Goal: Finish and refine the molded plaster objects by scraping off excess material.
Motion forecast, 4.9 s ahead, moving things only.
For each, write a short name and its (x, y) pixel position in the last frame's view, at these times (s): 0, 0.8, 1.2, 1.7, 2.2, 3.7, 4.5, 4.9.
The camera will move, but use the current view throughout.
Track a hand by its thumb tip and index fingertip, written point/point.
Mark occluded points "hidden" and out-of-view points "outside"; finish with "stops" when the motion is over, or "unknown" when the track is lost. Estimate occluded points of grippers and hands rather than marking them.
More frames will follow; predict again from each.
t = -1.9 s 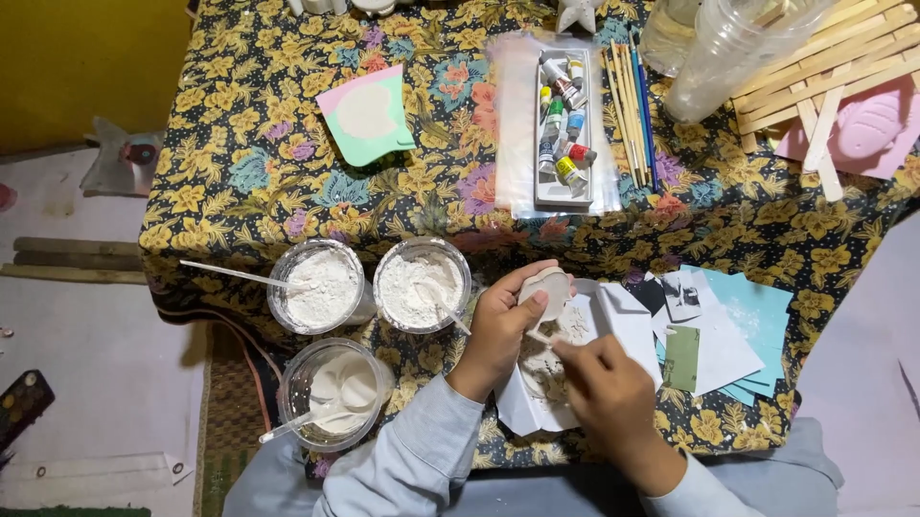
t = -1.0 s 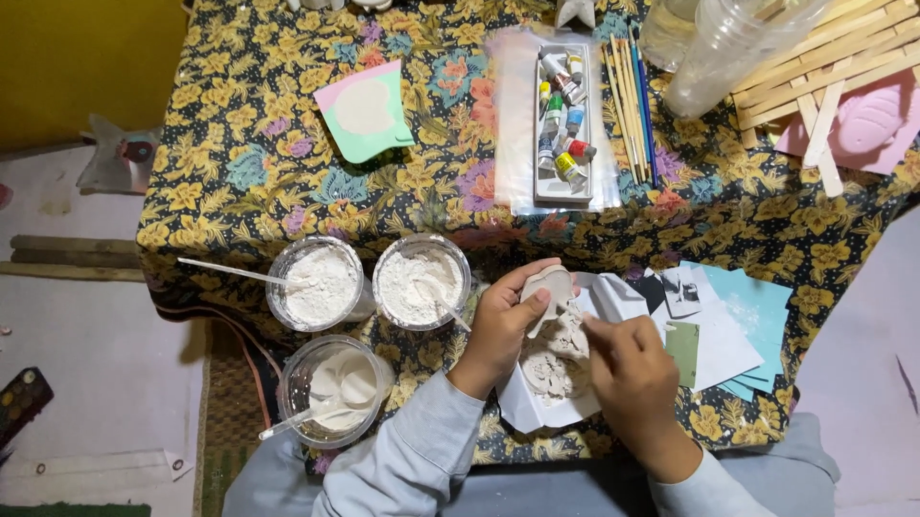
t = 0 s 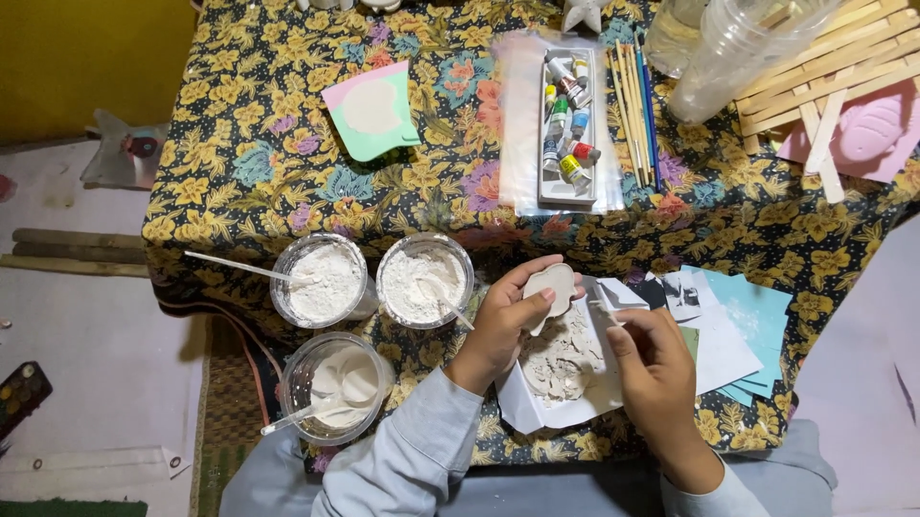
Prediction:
white fish-shaped plaster cast: (549, 292) (552, 294) (560, 295) (556, 295) (558, 295) (572, 298) (583, 311) (594, 323)
small wooden scraping stick: (608, 309) (627, 306) (621, 325) (651, 329) (667, 330) (652, 320) (648, 316) (673, 332)
left hand: (556, 293)/(561, 260) (557, 290)/(556, 269) (568, 297)/(568, 275) (558, 294)/(559, 274) (562, 297)/(568, 270) (575, 299)/(570, 269) (590, 333)/(592, 285) (602, 359)/(601, 294)
right hand: (615, 331)/(612, 317) (645, 325)/(640, 311) (639, 352)/(640, 329) (684, 350)/(664, 328) (700, 344)/(682, 328) (665, 328)/(646, 314) (616, 324)/(637, 265) (626, 318)/(617, 307)

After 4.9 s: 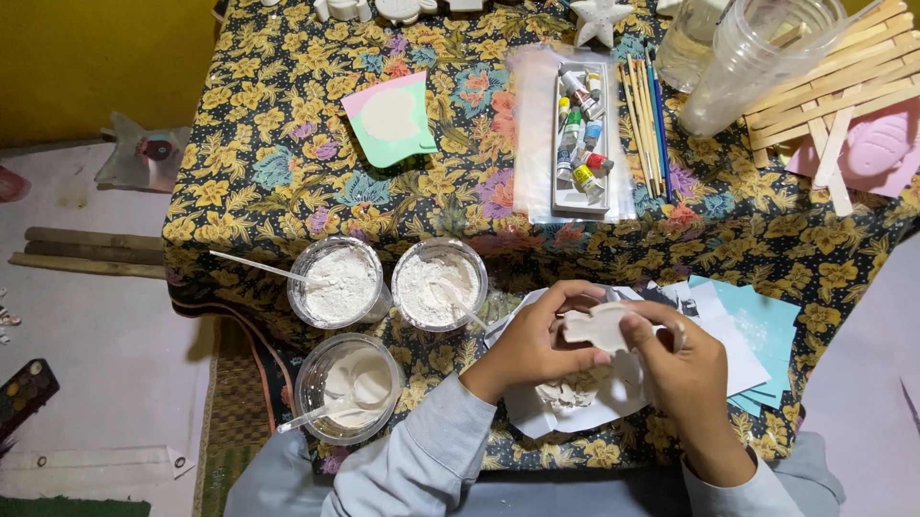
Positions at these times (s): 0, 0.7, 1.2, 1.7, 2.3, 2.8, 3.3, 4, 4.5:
white fish-shaped plaster cast: (598, 326) (593, 302) (584, 303) (592, 325) (595, 316) (597, 324) (582, 313) (602, 345) (616, 331)
small wooden scraping stick: (676, 336) (658, 330) (645, 336) (666, 341) (652, 350) (689, 380) (642, 315) (677, 340) (701, 336)
left hand: (605, 361)/(604, 298) (588, 320)/(588, 289) (565, 298)/(585, 281) (575, 315)/(600, 294) (577, 318)/(607, 296) (571, 317)/(596, 296) (595, 332)/(601, 292) (600, 367)/(608, 329) (627, 406)/(619, 303)
right hand: (629, 322)/(620, 312) (636, 307)/(609, 302) (618, 318)/(599, 346) (609, 324)/(608, 322) (610, 326)/(621, 302) (634, 335)/(640, 331) (648, 325)/(639, 286) (651, 316)/(637, 311) (659, 309)/(647, 296)

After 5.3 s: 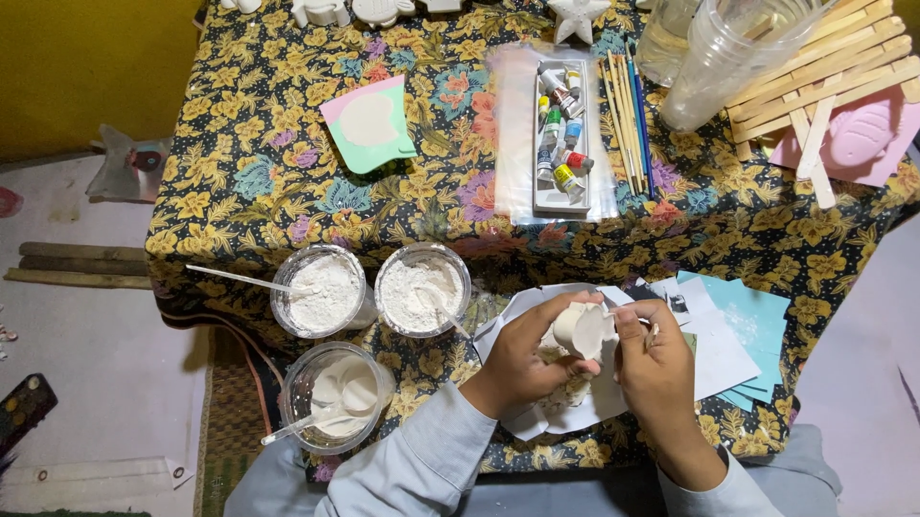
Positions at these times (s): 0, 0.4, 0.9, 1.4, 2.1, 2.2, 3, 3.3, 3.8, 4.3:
white fish-shaped plaster cast: (581, 329) (542, 299) (530, 301) (525, 303) stops
small wooden scraping stick: (647, 327) (570, 343) (564, 340) (540, 353) (534, 358) (536, 356) (541, 347) (537, 354) (539, 348) (538, 358)
left hand: (596, 378)/(585, 295) (509, 281)/(558, 254) (502, 291)/(543, 264) (497, 278)/(544, 272) (491, 281)/(535, 274) stops
right hand: (620, 314)/(613, 322) (565, 368)/(577, 323) (571, 359)/(571, 332) (549, 374)/(551, 353) (543, 377)/(544, 359) (546, 375)/(547, 355) (548, 370)/(553, 351) (544, 373)/(548, 357) (547, 372)/(550, 361) (546, 379)/(547, 368)

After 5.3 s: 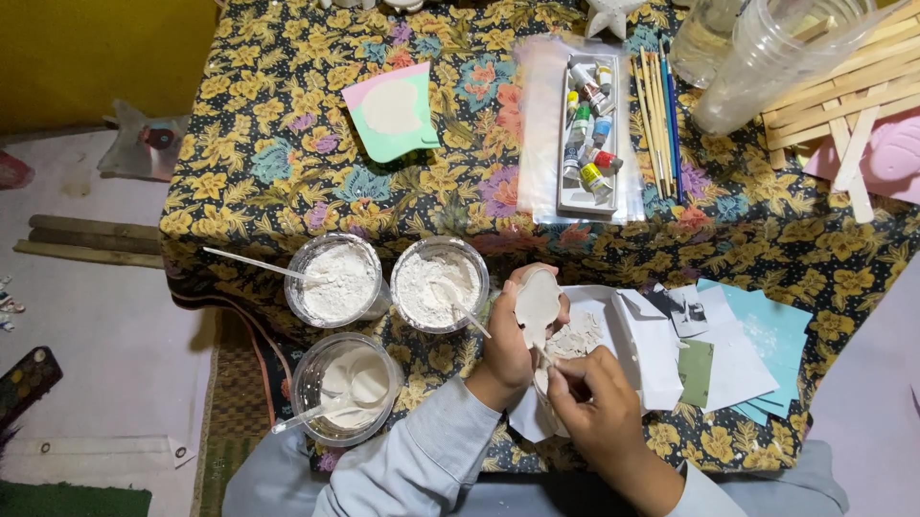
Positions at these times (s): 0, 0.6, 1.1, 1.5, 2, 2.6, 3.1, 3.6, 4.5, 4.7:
white fish-shaped plaster cast: (536, 304) (541, 305) (539, 305) (541, 305) (541, 305) (538, 304) (554, 297) (555, 306) (598, 329) (596, 327)
small wooden scraping stick: (546, 355) (552, 352) (556, 353) (554, 354) (545, 360) (543, 359) (596, 338) (638, 333) (665, 360) (670, 363)
left hand: (510, 281)/(555, 274) (513, 282)/(560, 273) (510, 280)/(557, 274) (512, 280)/(559, 274) (514, 281)/(559, 272) (510, 280)/(557, 272) (523, 285)/(560, 261) (528, 286)/(572, 272) (590, 315)/(614, 304) (588, 315)/(611, 304)
right hand: (554, 377)/(556, 368) (561, 372)/(564, 366) (562, 373)/(566, 365) (561, 372)/(566, 368) (557, 380)/(558, 377) (549, 380)/(553, 374) (603, 354)/(592, 344) (662, 346)/(625, 341) (685, 367)/(679, 368) (690, 367)/(682, 366)

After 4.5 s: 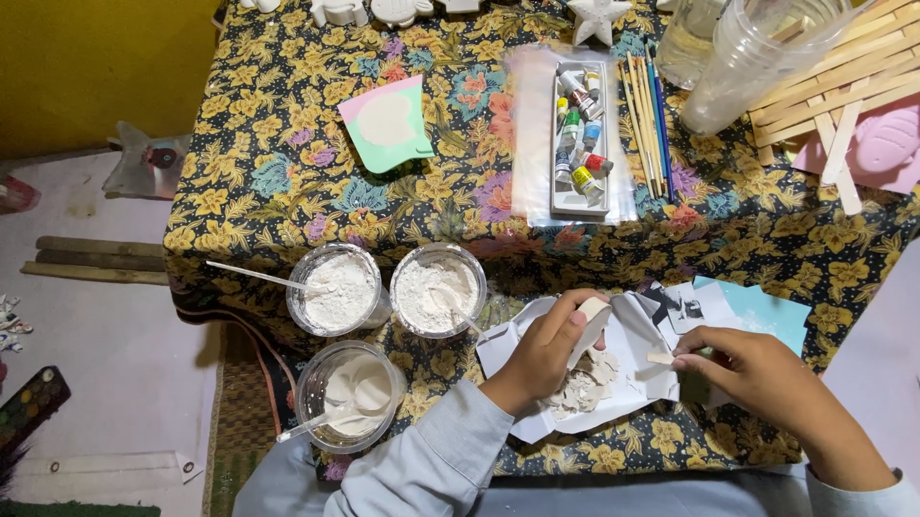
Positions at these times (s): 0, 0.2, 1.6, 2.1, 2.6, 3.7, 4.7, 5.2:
white fish-shaped plaster cast: (591, 327) (589, 326) (586, 324) (570, 317) (556, 311) (574, 319) stops
small wooden scraping stick: (661, 358) (667, 360) (702, 361) (695, 331) (595, 307) (572, 321) (580, 324) (591, 316)
left hand: (582, 314)/(606, 303) (580, 315)/(604, 303) (578, 310)/(597, 300) (553, 291)/(596, 294) (534, 277)/(584, 283) (554, 288)/(602, 296) (554, 296)/(598, 300) (561, 297)/(601, 298)
right hand: (680, 364)/(676, 365) (686, 363)/(678, 363) (726, 362)/(714, 361) (719, 346)/(703, 319) (615, 332)/(604, 299) (590, 338)/(593, 316) (593, 343)/(600, 325) (606, 335)/(612, 319)

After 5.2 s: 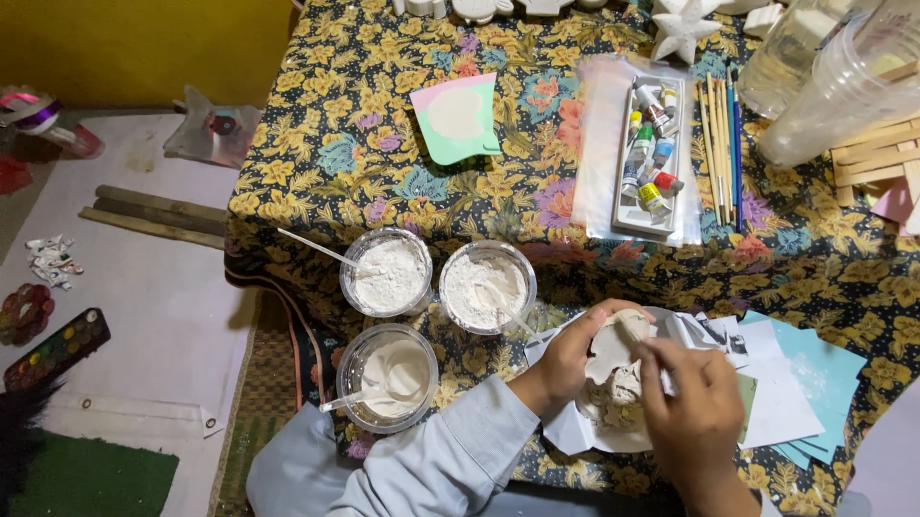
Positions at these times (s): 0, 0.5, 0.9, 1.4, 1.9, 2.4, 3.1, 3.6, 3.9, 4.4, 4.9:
right hand: (645, 356)/(655, 341) (635, 360)/(645, 343) (656, 349)/(668, 334) (648, 350)/(663, 333) (649, 351)/(663, 335) (650, 348)/(662, 332) (650, 348)/(659, 339) (634, 355)/(644, 338) (628, 359)/(640, 342) (621, 356)/(638, 340) (636, 351)/(650, 339)

